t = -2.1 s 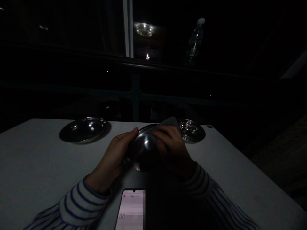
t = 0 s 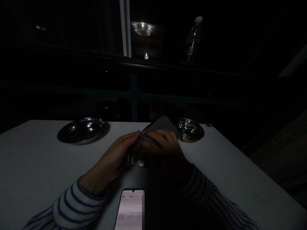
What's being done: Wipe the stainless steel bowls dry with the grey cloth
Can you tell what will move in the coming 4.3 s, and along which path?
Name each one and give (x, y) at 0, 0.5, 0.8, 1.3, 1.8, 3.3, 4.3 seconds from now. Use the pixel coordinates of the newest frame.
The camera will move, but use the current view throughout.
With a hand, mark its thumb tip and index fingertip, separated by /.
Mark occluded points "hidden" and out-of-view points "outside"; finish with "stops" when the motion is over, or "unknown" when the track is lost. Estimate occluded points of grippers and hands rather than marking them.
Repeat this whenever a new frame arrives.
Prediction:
stainless steel bowl: (142, 151) (145, 149) (142, 154) (142, 150) (150, 147) (148, 146) (147, 146)
grey cloth: (162, 127) (168, 125) (162, 127) (166, 126) (163, 128) (165, 133) (163, 127)
left hand: (143, 135)/(147, 138) (137, 128)/(138, 143) (139, 129)/(139, 144) (138, 130)/(139, 140) (143, 134)/(150, 141) (140, 130)/(143, 140) (136, 128)/(142, 135)
right hand: (146, 153)/(140, 141) (154, 143)/(147, 134) (143, 152)/(137, 142) (147, 149)/(141, 140) (168, 130)/(159, 124) (169, 131)/(160, 126) (166, 131)/(160, 121)

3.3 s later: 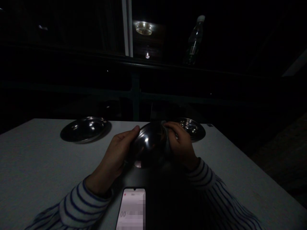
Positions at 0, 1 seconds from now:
grey cloth: (166, 132) (164, 126)

